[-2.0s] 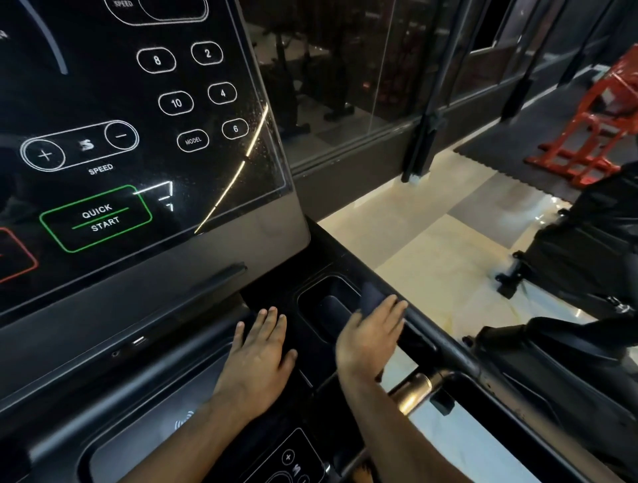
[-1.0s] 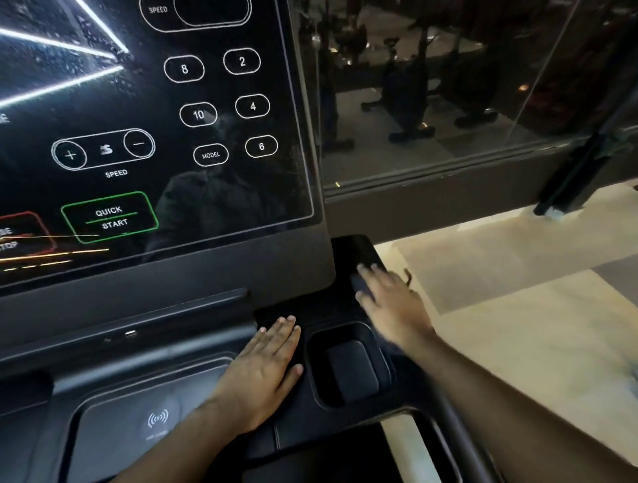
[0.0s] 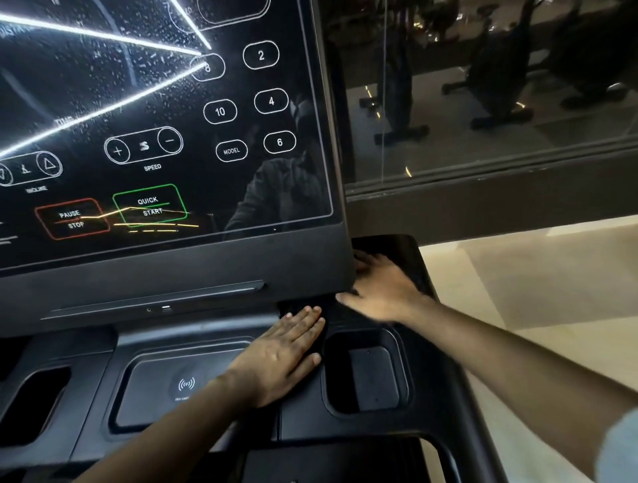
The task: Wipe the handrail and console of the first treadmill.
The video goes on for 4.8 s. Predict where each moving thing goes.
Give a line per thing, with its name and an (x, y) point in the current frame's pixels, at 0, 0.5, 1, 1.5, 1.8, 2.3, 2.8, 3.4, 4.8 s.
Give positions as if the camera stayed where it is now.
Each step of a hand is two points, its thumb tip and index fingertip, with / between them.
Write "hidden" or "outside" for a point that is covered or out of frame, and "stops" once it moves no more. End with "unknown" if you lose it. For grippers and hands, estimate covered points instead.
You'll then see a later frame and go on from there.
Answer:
dark blue cleaning cloth: (365, 271) (397, 261) (407, 269) (340, 305) (335, 308) (419, 309) (453, 355) (399, 378) (389, 341)
left hand: (320, 353)/(324, 310) (333, 346)/(339, 308) (316, 357)/(321, 315) (288, 361)/(291, 322) (299, 366)/(306, 328) (342, 354)/(348, 314) (344, 357)/(352, 315) (318, 357)/(332, 317) (295, 355)/(317, 315)
right hand: (339, 286)/(333, 264) (376, 247)/(384, 226) (392, 261)/(404, 241) (313, 311)/(319, 293) (335, 324)/(322, 297) (414, 295)/(427, 277) (439, 328)/(449, 324) (384, 395)/(396, 341) (370, 378)/(360, 373)

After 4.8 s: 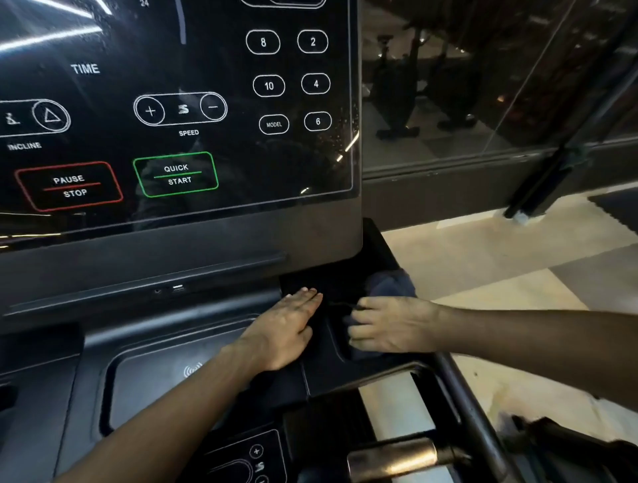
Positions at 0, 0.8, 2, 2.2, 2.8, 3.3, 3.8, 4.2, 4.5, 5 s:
dark blue cleaning cloth: (383, 299) (393, 307) (373, 333) (401, 306) (419, 312) (414, 305) (427, 333) (437, 352) (439, 368) (463, 384)
left hand: (307, 322)/(321, 285) (309, 328)/(321, 287) (313, 318)/(329, 283) (310, 319)/(328, 283) (346, 320)/(361, 287) (388, 322)/(389, 287) (400, 330)/(399, 295) (413, 342)/(417, 308) (421, 350)/(426, 316) (432, 363)/(441, 329)
right hand: (372, 331)/(359, 331) (375, 349)/(374, 344) (382, 356)/(372, 358) (391, 328)/(383, 320) (402, 329)/(423, 295) (413, 299)/(416, 284) (422, 320)/(436, 310) (440, 336)/(441, 321) (448, 354)/(448, 347) (445, 374)/(463, 356)

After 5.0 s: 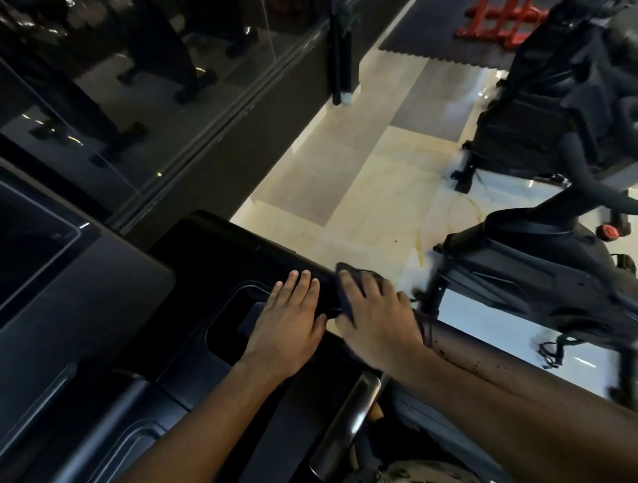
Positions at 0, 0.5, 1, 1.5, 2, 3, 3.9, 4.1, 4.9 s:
dark blue cleaning cloth: (363, 297) (361, 326) (381, 320) (415, 318) (448, 325) (493, 351) (557, 375) (582, 405) (588, 405)
left hand: (326, 308)/(315, 271) (311, 305)/(312, 270) (319, 315)/(319, 280) (342, 318)/(336, 282) (371, 319)/(367, 286) (437, 342)/(426, 310) (484, 368)/(463, 341) (496, 372)/(474, 345) (566, 384)/(532, 352)
right hand: (344, 305)/(350, 273) (380, 369)/(338, 336) (394, 357)/(361, 316) (383, 307)/(385, 286) (424, 303)/(428, 302) (462, 341)/(465, 317) (524, 356)/(522, 341) (554, 355)/(554, 353) (584, 363)/(573, 365)

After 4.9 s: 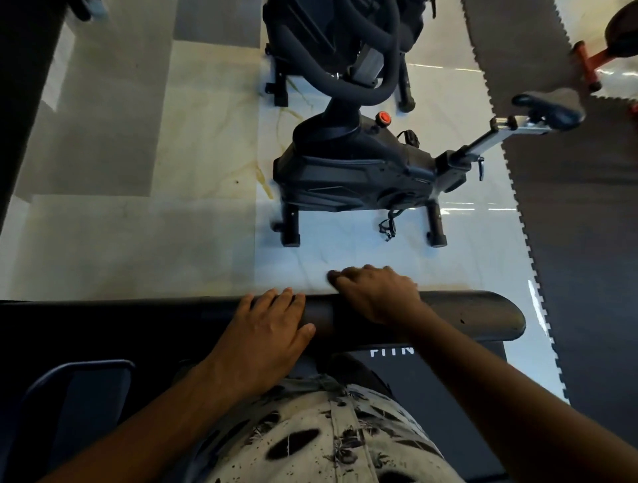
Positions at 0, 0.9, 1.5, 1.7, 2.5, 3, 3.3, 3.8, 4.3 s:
dark blue cleaning cloth: (361, 309) (460, 299) (510, 313) (460, 366) (463, 365) (408, 340) (408, 342) (358, 355) (332, 343)
left hand: (313, 327)/(306, 290) (381, 332)/(369, 290) (411, 338)/(414, 298) (432, 344)/(441, 309) (475, 343)/(479, 325) (441, 341)/(438, 324) (421, 346)/(425, 326) (402, 354)/(403, 329) (369, 353)/(371, 327)
right hand: (347, 277)/(351, 275) (446, 285)/(452, 270) (493, 320)/(524, 297) (460, 372)/(493, 361) (466, 352)/(497, 365) (434, 343)/(448, 346) (424, 346)/(437, 345) (389, 348)/(397, 341) (355, 344)/(361, 338)

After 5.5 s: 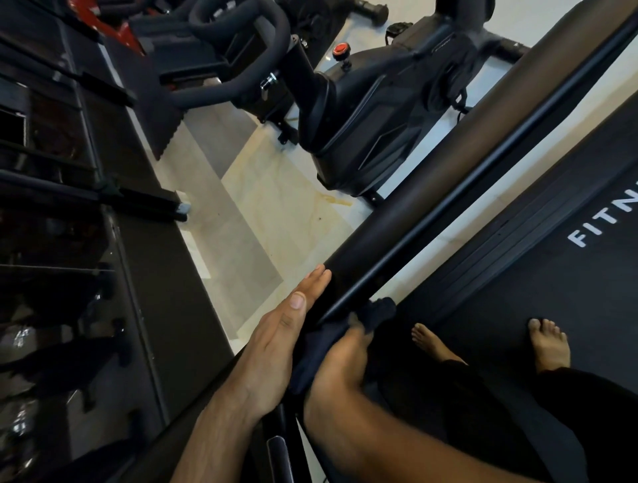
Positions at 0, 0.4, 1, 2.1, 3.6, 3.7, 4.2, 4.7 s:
dark blue cleaning cloth: (331, 337) (341, 327) (357, 313) (454, 224) (618, 75) (590, 54) (215, 323) (131, 442)
left hand: (302, 294)/(330, 273) (303, 289)/(330, 269) (337, 274)/(345, 246) (395, 228)/(393, 197) (471, 132)/(467, 118) (438, 131)/(434, 121) (169, 380)/(183, 353) outside

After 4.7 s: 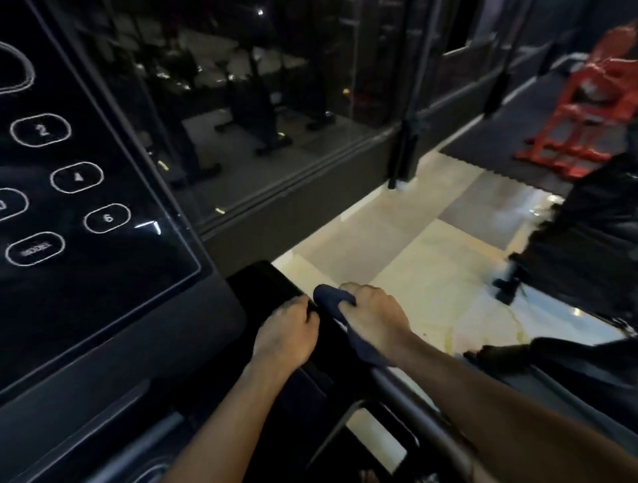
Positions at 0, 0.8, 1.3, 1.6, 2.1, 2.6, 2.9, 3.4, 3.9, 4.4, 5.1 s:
dark blue cleaning cloth: (347, 319) (294, 290) (299, 301) (306, 302) (317, 313) (327, 337) (335, 344) (359, 351) (373, 367) (388, 399) (427, 420)
left hand: (312, 307)/(306, 291) (281, 292)/(269, 269) (285, 295)/(275, 272) (285, 296)/(278, 275) (299, 303)/(290, 283) (310, 313)/(302, 292) (319, 316)/(308, 296) (338, 327)/(324, 306) (346, 340)/(338, 315) (364, 356)/(357, 328) (397, 379)/(384, 352)
right hand: (344, 300)/(340, 300) (272, 266)/(273, 262) (283, 276)/(277, 271) (291, 278)/(284, 283) (301, 286)/(297, 285) (318, 303)/(315, 298) (327, 312)/(322, 310) (345, 323)/(337, 325) (355, 335)/(347, 335) (369, 355)/(362, 354) (406, 382)/(398, 381)

